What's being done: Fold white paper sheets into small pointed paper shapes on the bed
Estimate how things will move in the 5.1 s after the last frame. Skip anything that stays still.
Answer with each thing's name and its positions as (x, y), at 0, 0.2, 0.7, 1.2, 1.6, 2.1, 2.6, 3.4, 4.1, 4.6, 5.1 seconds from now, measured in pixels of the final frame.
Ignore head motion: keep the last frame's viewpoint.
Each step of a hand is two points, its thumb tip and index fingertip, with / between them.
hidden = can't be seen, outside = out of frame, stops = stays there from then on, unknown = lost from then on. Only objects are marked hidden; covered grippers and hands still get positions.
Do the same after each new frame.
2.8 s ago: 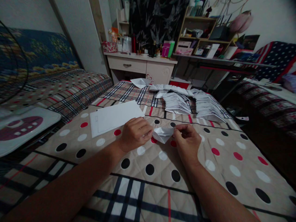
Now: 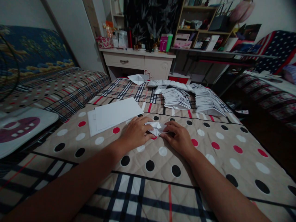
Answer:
left hand: (153, 136)/(153, 131) (155, 136)/(154, 132) (154, 135)/(156, 135) (156, 134)/(155, 127) (153, 135)/(154, 130) (149, 128)/(150, 130) (150, 117)/(149, 118) (155, 128)/(150, 114) (155, 133)/(152, 132) (155, 132)/(154, 133) (158, 132)/(157, 130)
right hand: (161, 134)/(163, 134) (161, 134)/(162, 136) (160, 137)/(163, 138) (159, 136)/(164, 132) (159, 135)/(158, 132) (164, 132)/(163, 130) (163, 129)/(163, 131) (158, 131)/(160, 130) (154, 134)/(158, 136) (156, 134)/(159, 137) (160, 132)/(161, 135)

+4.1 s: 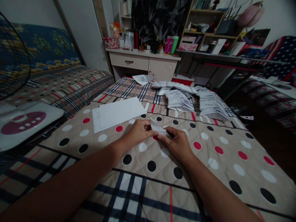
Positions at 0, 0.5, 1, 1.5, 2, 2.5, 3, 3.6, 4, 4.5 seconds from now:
left hand: (158, 133)/(154, 132) (157, 132)/(157, 133) (161, 133)/(160, 131) (153, 116)/(156, 128) (154, 119)/(154, 131) (155, 121)/(155, 121) (148, 126)/(153, 120) (155, 131)/(159, 126) (152, 126)/(154, 127) (154, 129)/(157, 130)
right hand: (157, 134)/(160, 136) (159, 134)/(161, 138) (162, 133)/(163, 136) (161, 133)/(160, 139) (159, 134)/(163, 141) (161, 133)/(162, 131) (167, 131)/(164, 130) (174, 131)/(170, 132) (167, 128)/(167, 124) (168, 131)/(165, 134)

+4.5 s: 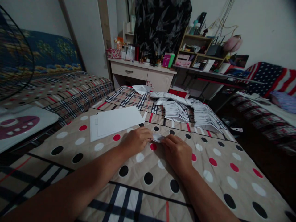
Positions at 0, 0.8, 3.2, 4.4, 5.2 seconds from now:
folded white paper boat: (157, 138) (174, 120) hidden hidden hidden
white paper sheet: (118, 121) (118, 121) (124, 118) (138, 123) (157, 122)
left hand: (152, 139)/(155, 140) (150, 138)/(154, 139) (123, 119)/(124, 120) (123, 118)/(125, 119) (131, 140)/(133, 127)
right hand: (165, 141)/(162, 145) (174, 125)/(173, 119) (131, 141)/(137, 149) (153, 136)/(153, 139) (169, 133)/(172, 140)

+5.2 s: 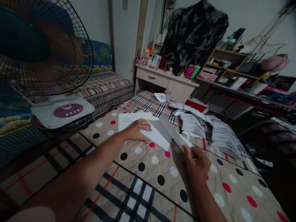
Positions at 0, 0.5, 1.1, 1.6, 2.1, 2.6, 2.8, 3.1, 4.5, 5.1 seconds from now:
white paper sheet: (175, 133) (175, 134) (176, 138) (166, 156) (168, 144) (172, 148) (170, 147) (172, 146) stops
white paper sheet: (156, 133) (155, 127) (156, 127) (156, 122) stops
left hand: (149, 142)/(152, 131) (148, 132)/(150, 134) (157, 141)/(155, 113) (160, 143)/(160, 139) (156, 145)/(157, 148) (160, 144)/(155, 145) (159, 144)/(155, 143) (160, 142)/(157, 141) (163, 139)/(160, 139) (162, 136)/(160, 137)
right hand: (185, 146)/(187, 153) (182, 148)/(181, 148) (187, 160)/(181, 156) (190, 158)/(182, 151) (181, 163)/(175, 159) (184, 155)/(184, 158) (182, 153)/(184, 155) (182, 152)/(186, 157) (191, 150)/(194, 152) (191, 150)/(193, 149)

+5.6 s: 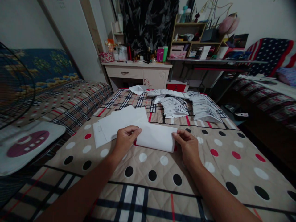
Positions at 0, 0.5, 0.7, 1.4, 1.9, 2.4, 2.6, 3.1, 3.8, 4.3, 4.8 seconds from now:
white paper sheet: (156, 137) (156, 139) (156, 139) (155, 142) (155, 143) (156, 143) (153, 140) (153, 142) (149, 141) (156, 145) (151, 143)
left hand: (141, 130)/(141, 132) (142, 130)/(140, 133) (142, 130)/(140, 133) (142, 135)/(140, 131) (143, 137)/(145, 137) (144, 147)/(148, 138) (146, 147)/(147, 135) (148, 152)/(147, 137) (181, 157)/(176, 135) (144, 139)/(151, 129) (140, 134)/(143, 130)
right hand: (173, 133)/(175, 132) (173, 133)/(175, 132) (173, 134)/(175, 132) (169, 137)/(171, 135) (171, 140)/(171, 135) (170, 134)/(173, 131) (141, 140)/(144, 130) (148, 149)/(155, 134) (168, 153)/(167, 140) (168, 158)/(163, 146) (156, 156)/(147, 147)

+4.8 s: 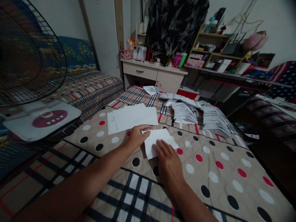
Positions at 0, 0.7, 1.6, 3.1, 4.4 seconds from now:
white paper sheet: (159, 141) (163, 152) (163, 141) (166, 137) (165, 140)
left hand: (150, 131)/(153, 128) (151, 149)/(161, 154) (156, 142)/(153, 141) (159, 139)/(158, 140) (158, 137)/(154, 139)
right hand: (162, 155)/(154, 144) (179, 165)/(166, 159) (173, 145)/(174, 147) (178, 141)/(178, 144) (177, 141)/(180, 145)

